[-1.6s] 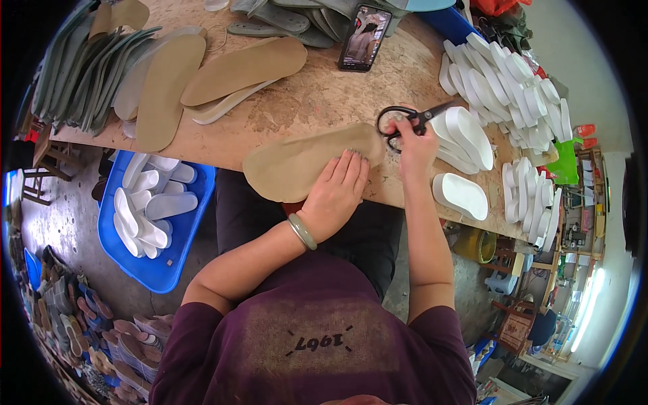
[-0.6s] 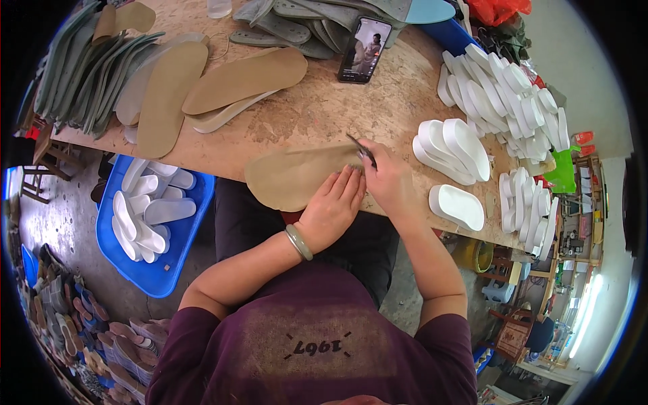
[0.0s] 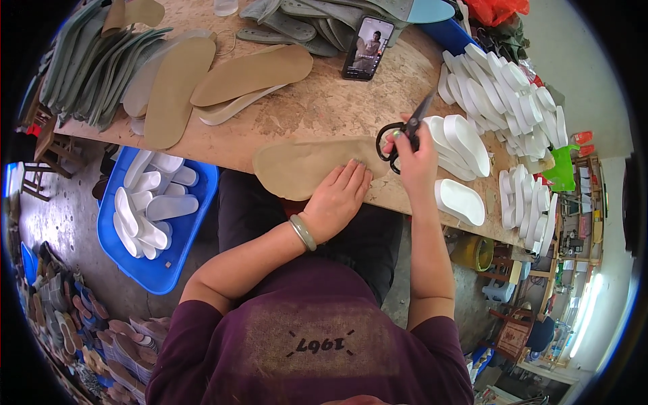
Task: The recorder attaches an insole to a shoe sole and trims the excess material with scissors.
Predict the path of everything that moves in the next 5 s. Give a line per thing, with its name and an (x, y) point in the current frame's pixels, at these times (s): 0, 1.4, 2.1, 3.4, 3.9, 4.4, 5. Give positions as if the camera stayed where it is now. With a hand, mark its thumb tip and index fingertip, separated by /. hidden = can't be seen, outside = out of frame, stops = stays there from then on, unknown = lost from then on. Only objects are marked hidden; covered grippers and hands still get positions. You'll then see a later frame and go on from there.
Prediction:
black scissors: (409, 129) (398, 153) (392, 148) (406, 149) (385, 155) (351, 120) (332, 99)
tan insole on white sole piece: (316, 167) (322, 161) (322, 159) (323, 158) (326, 158) (327, 156) (328, 153)
left hand: (355, 196)/(365, 171) (361, 214)/(371, 183) (359, 215)/(369, 187) (359, 215)/(372, 184) (360, 216)/(370, 186) (354, 217)/(363, 182) (355, 215)/(362, 182)
right hand: (401, 133)/(399, 121) (381, 157)/(383, 140) (375, 155)/(373, 142) (388, 148)/(391, 138) (376, 152)/(377, 141) (344, 137)/(342, 126) (326, 113)/(323, 101)

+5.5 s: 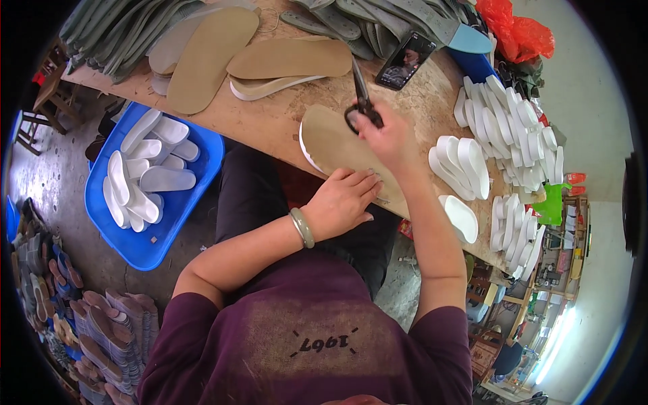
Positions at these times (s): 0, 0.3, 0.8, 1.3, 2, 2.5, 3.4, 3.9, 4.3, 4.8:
black scissors: (363, 104) (340, 139) (380, 105) (371, 100) (329, 145) (331, 152) (325, 156) (377, 93) (327, 125) (365, 100)
tan insole on white sole piece: (349, 150) (346, 157) (352, 153) (348, 151) (345, 158) (344, 158) (347, 161) (350, 154) (333, 158) (343, 174)
left hand: (367, 217)/(379, 186) (360, 211)/(367, 179) (360, 208)/(367, 180) (360, 210)/(367, 178) (347, 199)/(355, 171) (346, 194)/(353, 169) (341, 192)/(354, 172) (346, 190)/(354, 170) (345, 196)/(351, 174) (351, 190)/(344, 158)
right hand: (354, 118)/(357, 103) (340, 144)/(337, 126) (363, 115)/(364, 101) (354, 106)/(357, 95) (340, 145)/(323, 130) (338, 147)/(328, 135) (332, 152)/(313, 145) (356, 99)/(354, 88) (325, 125)/(314, 109) (354, 114)/(353, 101)

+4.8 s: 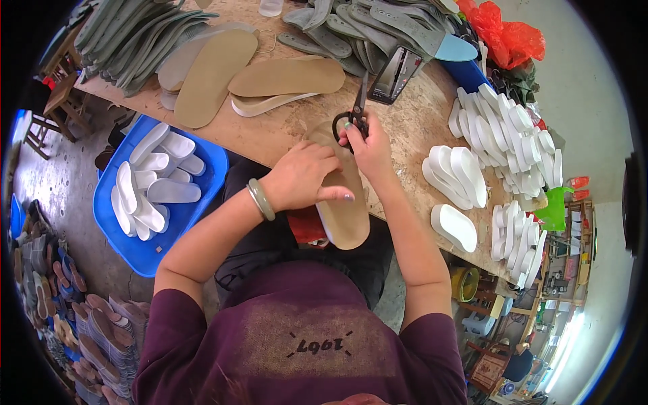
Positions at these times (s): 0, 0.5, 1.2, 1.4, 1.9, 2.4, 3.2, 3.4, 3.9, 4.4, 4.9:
black scissors: (356, 114) (371, 140) (381, 112) (364, 138) (388, 106) (369, 115) (345, 119) (328, 104) (396, 140) (387, 162) (317, 132)
tan insole on white sole piece: (336, 184) (336, 181) (335, 183) (335, 184) (337, 185) (335, 184) (331, 182) (330, 181) (335, 173) (336, 164) (330, 167)
left hand: (344, 199)/(337, 169) (359, 208)/(344, 162) (359, 214)/(344, 167) (359, 216)/(343, 169) (361, 216)/(347, 169) (358, 215)/(343, 170) (337, 246)/(349, 199) (335, 248)/(349, 201) (336, 219)/(348, 191) (365, 221)/(374, 196) (362, 226)/(368, 203)
right hand: (347, 127)/(346, 116) (358, 146)/(354, 132) (357, 115)/(358, 105) (351, 134)/(347, 122) (366, 104)/(369, 91) (358, 117)/(358, 106) (342, 135)/(349, 114) (332, 120)/(336, 99) (385, 141)/(391, 125) (378, 166)/(378, 149) (336, 143)/(330, 134)

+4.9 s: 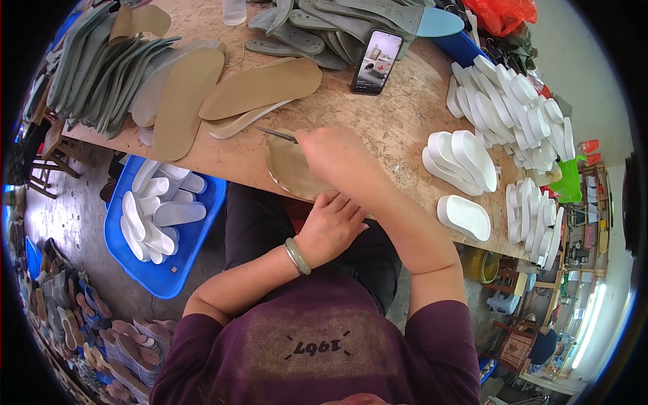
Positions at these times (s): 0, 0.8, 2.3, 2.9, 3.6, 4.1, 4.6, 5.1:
black scissors: (298, 141) (321, 127) (378, 159) (367, 163) (416, 125) (418, 158) stops
left hand: (361, 231)/(365, 207) (355, 217)/(356, 193) (351, 211)/(347, 180) (352, 229)/(350, 187) (353, 193)/(349, 164) (349, 130)/(340, 123) (340, 123)/(336, 122) (343, 133)/(337, 125)
right hand: (319, 149)/(312, 141) (327, 144)/(321, 129) (379, 157)/(376, 144) (358, 156)/(344, 145) (397, 122)/(397, 114) (403, 146)/(406, 135) stops

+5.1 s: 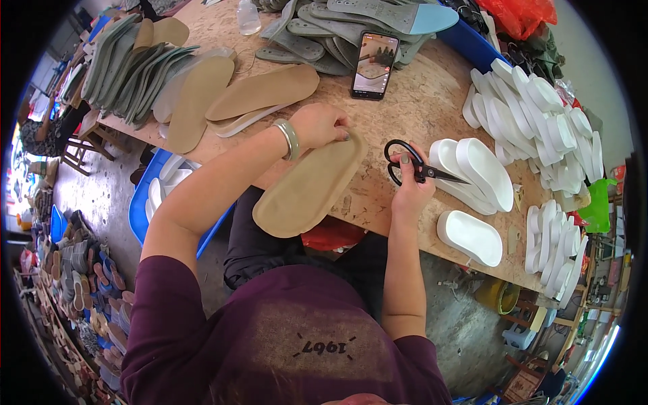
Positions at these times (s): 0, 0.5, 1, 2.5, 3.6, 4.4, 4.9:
left hand: (343, 138)/(340, 130) (342, 135)/(337, 131) (343, 135)/(336, 130) (316, 118)/(307, 123) (312, 124)/(304, 127) (308, 119)/(302, 126) (303, 114)/(303, 124)

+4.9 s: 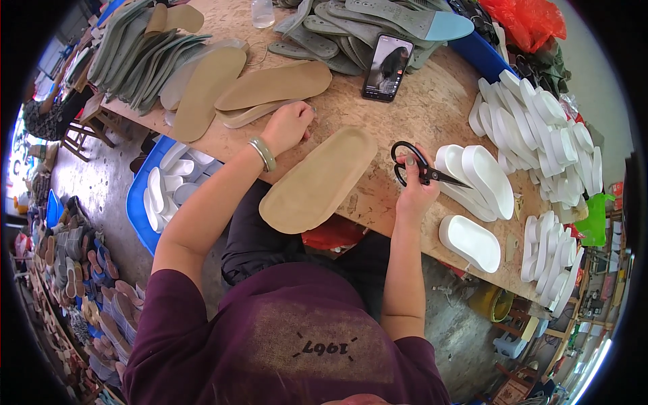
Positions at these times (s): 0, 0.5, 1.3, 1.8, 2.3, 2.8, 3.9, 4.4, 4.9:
left hand: (313, 111)/(311, 120) (318, 115)/(314, 123) (313, 113)/(313, 119) (316, 119)/(315, 116) (316, 119)/(312, 122) (316, 122)/(312, 123) (316, 119)/(312, 122) (342, 127)/(337, 118) (360, 140)/(357, 129)

